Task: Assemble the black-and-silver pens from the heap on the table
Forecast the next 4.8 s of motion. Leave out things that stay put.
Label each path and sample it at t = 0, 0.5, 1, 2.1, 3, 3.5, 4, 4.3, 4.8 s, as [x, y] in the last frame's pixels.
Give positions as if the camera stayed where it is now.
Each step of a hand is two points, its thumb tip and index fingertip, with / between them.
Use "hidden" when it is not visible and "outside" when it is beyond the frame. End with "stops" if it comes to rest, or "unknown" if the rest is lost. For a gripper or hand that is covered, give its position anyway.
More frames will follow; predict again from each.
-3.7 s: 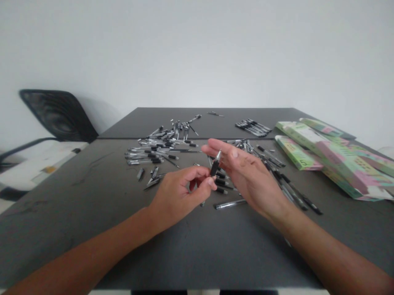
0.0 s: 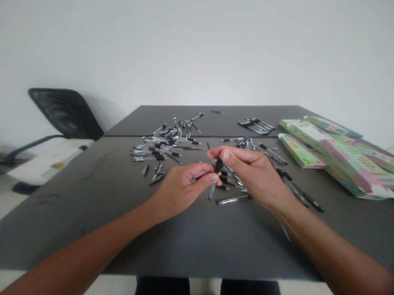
black-and-silver pen: [217, 174] [215, 169] [197, 157] [200, 162] [159, 135] [163, 138] [171, 143] [179, 150] [183, 151]
left hand: [217, 175]/[219, 183] [216, 171]/[218, 179] [201, 158]/[197, 164] [204, 163]/[201, 170] [168, 131]/[164, 137] [170, 131]/[166, 141] [178, 140]/[177, 148] [185, 146]/[184, 156] [188, 149]/[187, 160]
right hand: [220, 151]/[210, 154] [224, 150]/[216, 138] [250, 191]/[251, 189] [254, 205]/[247, 198] [243, 154]/[243, 149] [237, 158]/[236, 155] [253, 161]/[251, 159] [237, 163]/[235, 163] [240, 168]/[236, 166]

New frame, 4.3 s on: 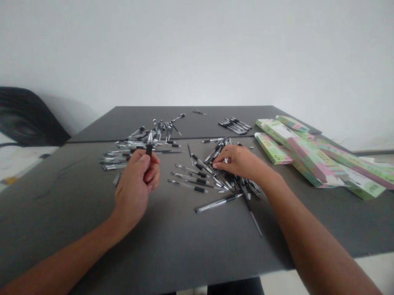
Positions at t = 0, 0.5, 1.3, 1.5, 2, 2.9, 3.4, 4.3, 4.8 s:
black-and-silver pen: [148, 157] [152, 158] [160, 161] [161, 162] [170, 168] [188, 182] [184, 179] [183, 178] [181, 174]
clear pen cap with black clip: hidden hidden hidden [209, 171] [213, 140] [196, 149] [198, 146] [193, 151] [189, 156]
left hand: [154, 153]/[155, 163] [158, 155]/[158, 167] [162, 159]/[164, 170] [163, 159]/[165, 171] [170, 167]/[173, 180] [187, 185]/[191, 198] [184, 182]/[189, 195] [183, 179]/[188, 193] [182, 175]/[188, 189]
right hand: [215, 164]/[214, 164] [218, 169]/[215, 167] [212, 169]/[210, 165] [210, 171]/[210, 169] [210, 141]/[211, 144] [195, 149]/[190, 139] [199, 144]/[194, 141] [196, 151]/[187, 146] [192, 161]/[185, 137]

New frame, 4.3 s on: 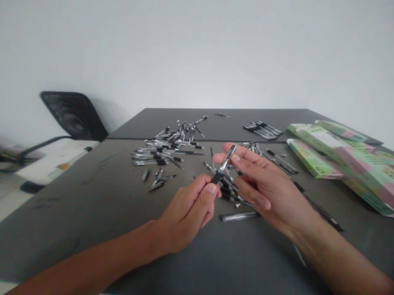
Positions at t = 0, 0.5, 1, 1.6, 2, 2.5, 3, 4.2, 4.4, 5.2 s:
black-and-silver pen: [214, 183] [213, 178] [212, 176] [211, 174] [214, 169] [259, 120] [255, 130] [256, 130] [256, 131] hidden
clear pen cap with black clip: [230, 155] [223, 160] [222, 159] [220, 157] [225, 152] [254, 109] hidden hidden hidden hidden
left hand: [215, 184]/[218, 199] [214, 180]/[217, 195] [212, 179]/[215, 192] [212, 177]/[215, 190] [207, 173]/[211, 198] [203, 176]/[217, 182] [215, 193]/[223, 189] [219, 194]/[214, 201] [216, 190]/[210, 200] [158, 147]/[161, 151]
right hand: [233, 155]/[222, 150] [227, 165]/[220, 139] [223, 167]/[214, 145] [219, 168]/[216, 139] [211, 175]/[203, 170] [258, 119]/[260, 123] [251, 134]/[254, 131] [254, 133]/[258, 131] [255, 134]/[259, 130] [186, 165]/[183, 163]

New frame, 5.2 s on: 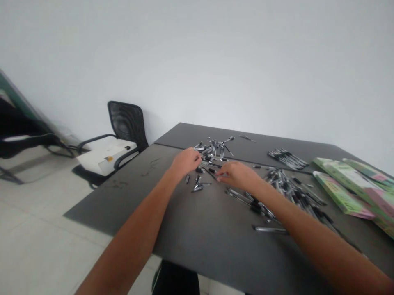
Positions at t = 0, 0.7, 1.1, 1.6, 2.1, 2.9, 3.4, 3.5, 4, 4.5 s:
clear pen barrel with black grip: hidden hidden hidden [195, 167] [197, 168] [250, 170] [266, 187] [267, 190] stops
thin black ink refill: hidden hidden hidden [209, 170] [225, 166] [295, 163] [378, 185] [383, 188] stops
left hand: [199, 158]/[199, 161] [185, 169]/[191, 169] [189, 171]/[192, 169] [188, 172]/[191, 171] [189, 171]/[190, 172] [241, 171]/[244, 169] [257, 189]/[260, 187] [257, 191]/[261, 189] [257, 193]/[262, 191] [258, 194]/[264, 192]
right hand: [220, 177]/[217, 175] [211, 173]/[211, 173] [211, 173]/[213, 174] [214, 174]/[215, 174] [226, 171]/[228, 172] [308, 156]/[291, 156] outside/[370, 182] outside/[365, 185] outside/[364, 186] outside/[360, 183]

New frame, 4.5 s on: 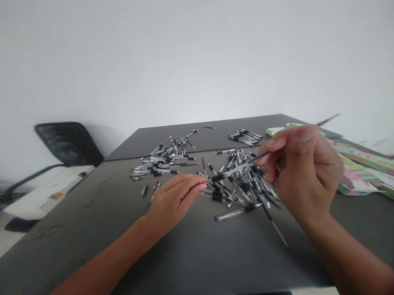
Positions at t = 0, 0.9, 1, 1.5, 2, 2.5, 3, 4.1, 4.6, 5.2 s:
clear pen barrel with black grip: [212, 180] [166, 145] [152, 141] [134, 139] [130, 138] [121, 137] [122, 136] [144, 142] stops
thin black ink refill: [281, 147] [166, 130] [149, 126] [131, 125] [124, 125] [116, 123] [117, 121] [141, 130] [139, 130] [138, 129]
left hand: [202, 186]/[207, 182] [166, 153]/[167, 152] [152, 149]/[154, 148] [137, 146]/[137, 145] [133, 144]/[132, 145] [126, 143]/[125, 144] [127, 143]/[125, 145] [148, 150]/[145, 151] stops
right hand: [302, 126]/[266, 149] [232, 148]/[225, 138] [220, 158]/[221, 151] [168, 192]/[167, 188] [170, 189]/[169, 185] [176, 164]/[177, 164] [179, 164]/[181, 163] [187, 169]/[189, 167] [182, 167]/[181, 165] [166, 182]/[163, 184]

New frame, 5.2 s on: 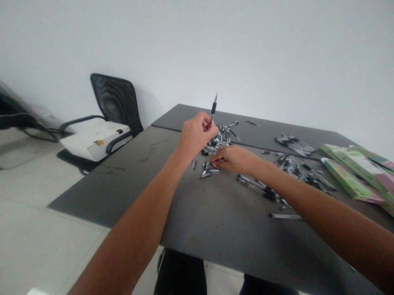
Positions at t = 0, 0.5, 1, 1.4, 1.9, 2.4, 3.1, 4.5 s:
clear pen barrel with black grip: [211, 118] [213, 118] [212, 117] [212, 117] [213, 116] [219, 118] [279, 172] [285, 176]
thin black ink refill: [215, 103] [216, 104] [216, 104] [216, 103] [216, 102] [223, 105] [293, 163] hidden
silver pen tip cone: hidden hidden hidden hidden [206, 163] [241, 146] [329, 152] [332, 164]
left hand: [212, 125]/[210, 127] [212, 125]/[210, 127] [212, 125]/[210, 126] [213, 124]/[211, 127] [212, 124]/[210, 126] [220, 127]/[218, 128] [271, 177]/[275, 180] [273, 181]/[281, 185]
right hand: [215, 163]/[210, 165] [204, 164]/[203, 163] [205, 165]/[204, 166] [207, 166]/[203, 166] [206, 165]/[204, 167] [243, 145]/[232, 145] [338, 151]/[316, 149] [338, 162]/[327, 159]

